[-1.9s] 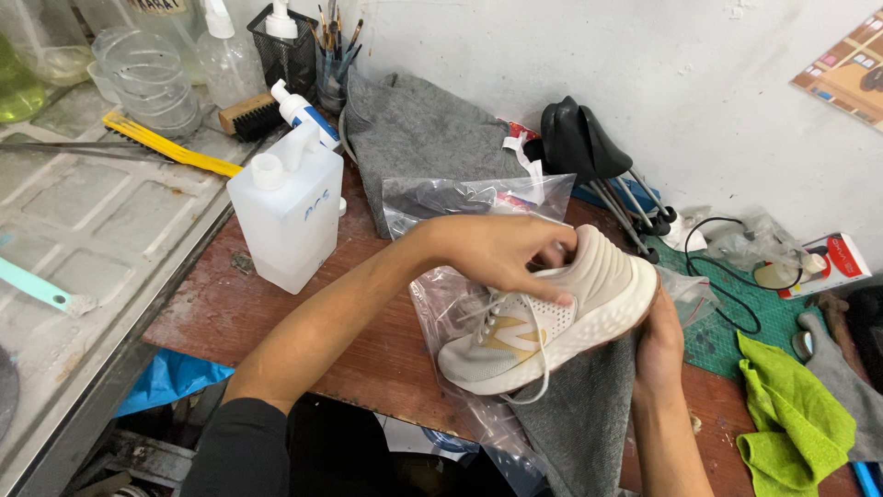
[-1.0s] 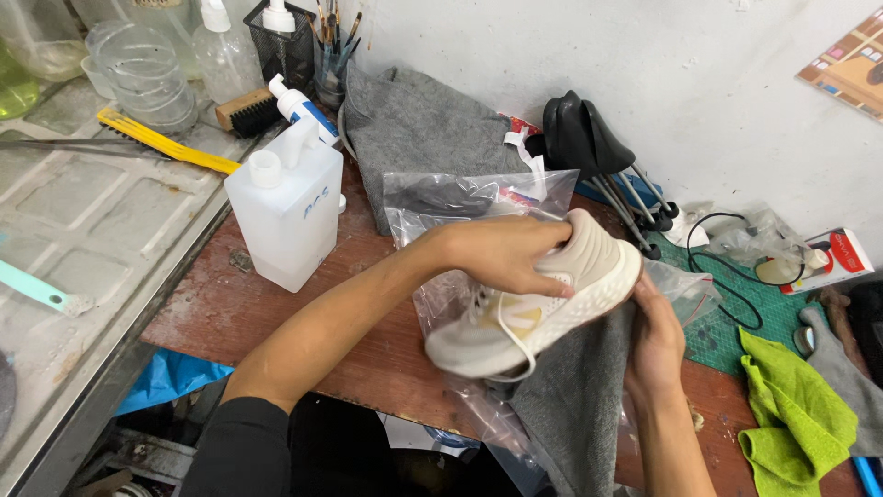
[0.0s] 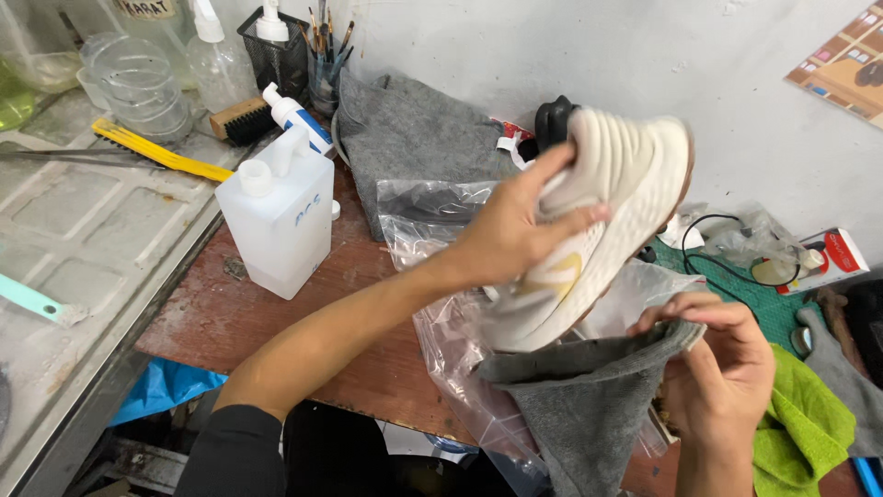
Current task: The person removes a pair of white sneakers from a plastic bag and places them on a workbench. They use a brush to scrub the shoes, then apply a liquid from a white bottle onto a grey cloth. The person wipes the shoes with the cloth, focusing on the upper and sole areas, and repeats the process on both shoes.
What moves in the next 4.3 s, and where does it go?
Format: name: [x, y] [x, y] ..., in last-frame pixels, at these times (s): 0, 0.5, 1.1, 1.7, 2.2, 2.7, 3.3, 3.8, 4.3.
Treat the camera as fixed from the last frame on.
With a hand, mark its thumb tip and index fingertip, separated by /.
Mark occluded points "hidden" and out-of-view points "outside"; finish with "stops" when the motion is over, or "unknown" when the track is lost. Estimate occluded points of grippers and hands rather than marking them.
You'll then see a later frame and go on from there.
white sneaker with gold logo: [593, 235] [584, 238] [584, 231] [557, 212] [561, 216] [552, 212] [558, 183] [570, 180] [556, 184]
grey wiping cloth: [590, 400] [566, 371] [557, 373] [532, 374] [534, 385] [510, 391] [498, 401] stops
left hand: [604, 220]/[607, 172] [604, 238]/[600, 194] [600, 222]/[603, 178] [571, 179]/[572, 159] [570, 175]/[571, 149] [564, 168]/[566, 140] [567, 162]/[562, 121] [577, 179]/[566, 138] [562, 162]/[554, 138]
right hand: [683, 342]/[686, 328] [603, 276]/[620, 287] [595, 270]/[626, 283] [565, 294]/[584, 310] [567, 308]/[584, 323] [530, 325]/[550, 334] [554, 317]/[564, 296] [558, 293]/[560, 292] [551, 310]/[548, 314]

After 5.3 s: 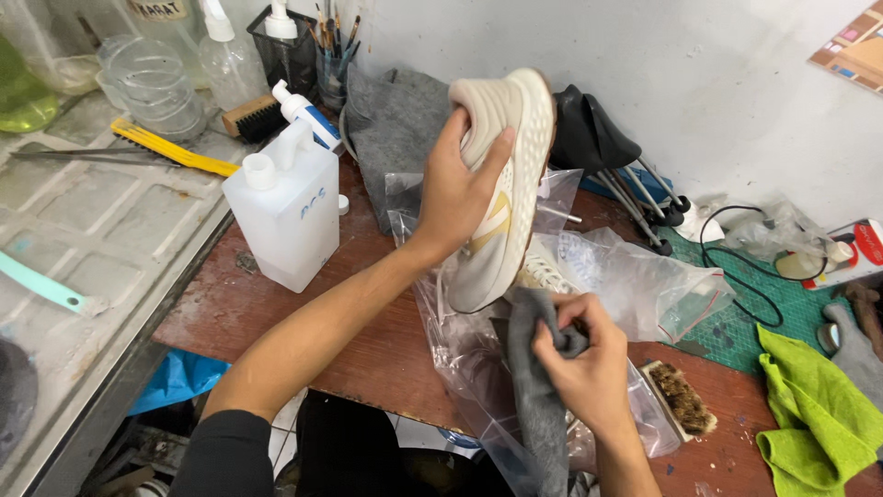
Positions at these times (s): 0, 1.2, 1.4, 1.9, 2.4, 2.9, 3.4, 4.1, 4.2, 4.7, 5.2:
white sneaker with gold logo: [499, 191] [476, 226] [475, 224] [483, 221] [485, 229] [471, 216] [481, 210] [456, 225] [455, 226] [449, 221] [450, 219]
grey wiping cloth: [538, 376] [478, 386] [483, 383] [484, 367] [481, 378] [478, 368] [488, 356] [452, 388] [448, 389] [448, 389] [467, 371]
left hand: [508, 136]/[503, 124] [477, 192]/[474, 174] [476, 192]/[474, 174] [491, 205]/[469, 170] [488, 212]/[472, 180] [468, 200]/[458, 169] [475, 207]/[463, 173] [449, 190]/[444, 162] [441, 187]/[440, 164] [435, 178]/[425, 165] [439, 180]/[431, 173]
right hand: [541, 333]/[558, 339] [484, 344]/[494, 317] [504, 340]/[496, 328] [503, 302]/[514, 307] [506, 312]/[516, 319] [500, 290]/[510, 295] [508, 272]/[519, 283] [463, 346]/[473, 357] [460, 350]/[470, 359] [473, 333]/[485, 339] [487, 306]/[499, 310]

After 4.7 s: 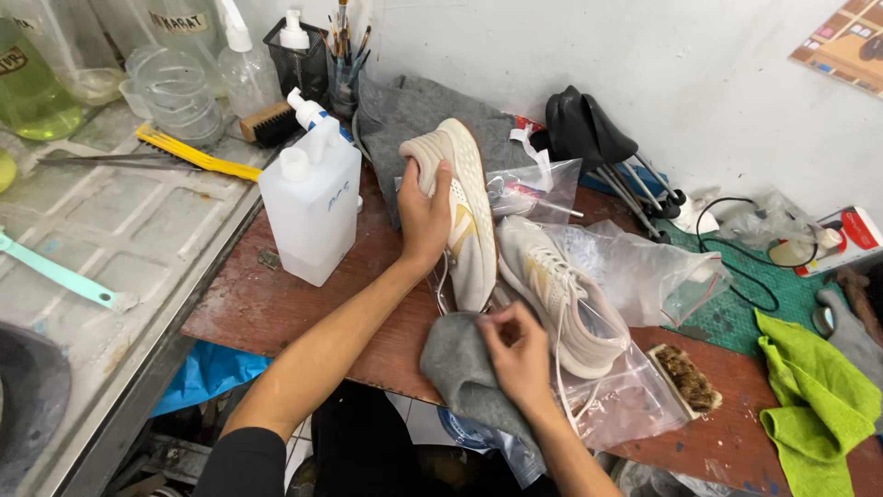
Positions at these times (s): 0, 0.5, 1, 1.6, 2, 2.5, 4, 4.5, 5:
white sneaker with gold logo: [461, 213] [462, 210] [472, 181] [480, 194] [477, 219] [551, 246] [512, 142] stops
white sneaker with gold logo: [561, 297] [561, 297] [561, 297] [561, 297] [561, 297] [561, 297] [566, 295] [681, 475] [583, 320]
grey wiping cloth: [466, 370] [484, 352] [503, 320] [497, 346] [483, 389] [818, 347] [808, 356] stops
large clear plastic bag: [505, 293] [505, 293] [505, 293] [505, 293] [505, 293] [505, 293] [546, 339] [540, 335] [512, 350]
left hand: [448, 171]/[437, 160] [451, 172]/[442, 167] [470, 176]/[459, 164] [471, 181]/[463, 172] [464, 178]/[458, 161] [550, 259]/[542, 241] [505, 213]/[543, 198] [528, 263]/[532, 240] [559, 244]/[556, 225]
right hand: [486, 318]/[498, 323] [500, 292]/[511, 295] [510, 226]/[527, 231] [519, 273]/[532, 286] [498, 396]/[504, 370] [872, 357]/outside [616, 361]/[609, 328] [768, 496]/[732, 473] [594, 415]/[610, 378]

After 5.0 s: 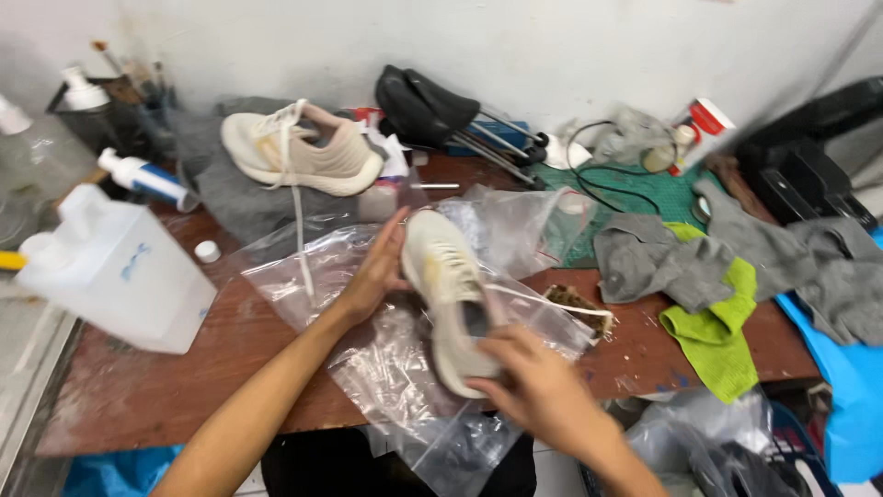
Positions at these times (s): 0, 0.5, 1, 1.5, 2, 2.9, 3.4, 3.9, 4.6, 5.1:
white sneaker with gold logo: [450, 301] [407, 313] [407, 333] [407, 333] [407, 333] [407, 333] [407, 333] [399, 296] [367, 295] [366, 284]
grey wiping cloth: [660, 265] [630, 248] [510, 237] [129, 347] [218, 324] hidden hidden hidden [420, 357] [410, 355]
white plastic bottle: [121, 273] [121, 273] [157, 256] [105, 257] outside [135, 293] [111, 324] stops
left hand: [401, 236]/[409, 214] [385, 265]/[380, 229] [173, 283]/outside [125, 299]/[53, 210] [87, 198]/[127, 143] [153, 309]/[49, 266] [354, 280]/[324, 243] [370, 217]/[373, 186] [371, 227]/[358, 189] [364, 232]/[349, 195]
right hand: [473, 392]/[476, 352] [637, 290]/[633, 282] [469, 83]/[488, 98] [157, 210]/[148, 208] [250, 191]/[228, 178] unknown

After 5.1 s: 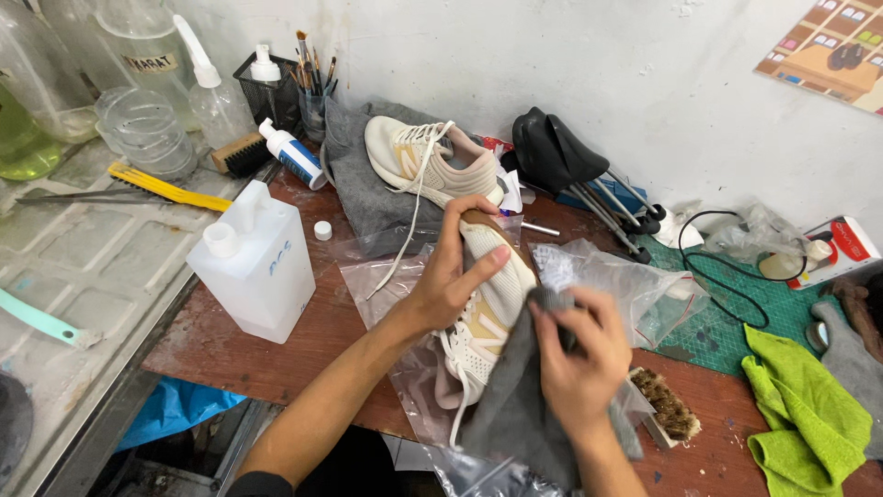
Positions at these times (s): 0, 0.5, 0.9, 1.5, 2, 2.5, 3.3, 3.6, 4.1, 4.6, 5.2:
white sneaker with gold logo: [486, 306] [481, 322] [483, 314] [482, 313] [458, 291] [492, 294] [439, 319] [434, 318] [435, 302] [461, 299] [482, 305]
grey wiping cloth: [524, 393] [532, 362] [522, 397] [519, 399] [508, 395] [540, 411] [503, 385] [491, 404] [494, 431] [516, 442] [549, 404]
left hand: [503, 259]/[496, 219] [507, 279]/[497, 231] [480, 267]/[471, 223] [467, 265]/[476, 229] [434, 221]/[412, 202] [429, 247]/[383, 219] [467, 383]/[447, 363] [466, 361]/[470, 343] [479, 386]/[482, 387] [494, 400]/[496, 372] [534, 385]/[525, 365]
right hand: [539, 312]/[550, 321] [518, 257]/[525, 264] [534, 349]/[541, 352] [545, 332]/[555, 344] [513, 373]/[525, 379] [587, 352]/[592, 338] [507, 357]/[513, 350] [498, 368]/[505, 359] [501, 377]/[505, 371] [517, 368]/[524, 363] [573, 343]/[582, 334]

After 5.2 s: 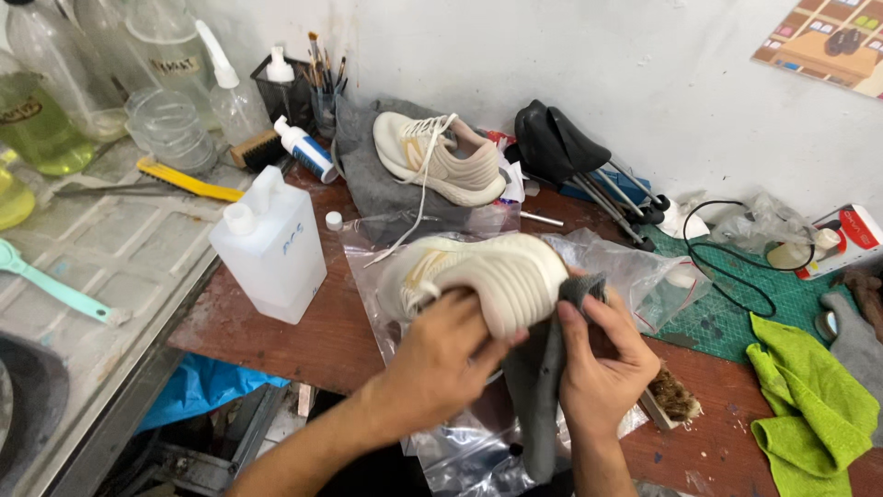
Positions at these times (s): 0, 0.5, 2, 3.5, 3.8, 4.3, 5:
white sneaker with gold logo: [476, 280] [466, 282] [435, 259] [398, 275] [394, 275] [385, 273] [401, 277]
grey wiping cloth: [541, 373] [509, 344] [571, 354] [533, 403] [514, 398] [493, 351] [505, 357]
left hand: [523, 350]/[515, 334] [459, 276]/[468, 284] [439, 287]/[436, 256] [373, 256]/[369, 250] [372, 260]/[372, 251] [383, 270]/[387, 260] [397, 280]/[399, 277]
right hand: [564, 316]/[571, 307] [517, 279]/[527, 275] [613, 285]/[624, 283] [542, 358]/[547, 350] [484, 332]/[486, 328] [449, 287]/[451, 282] [471, 297]/[470, 293]

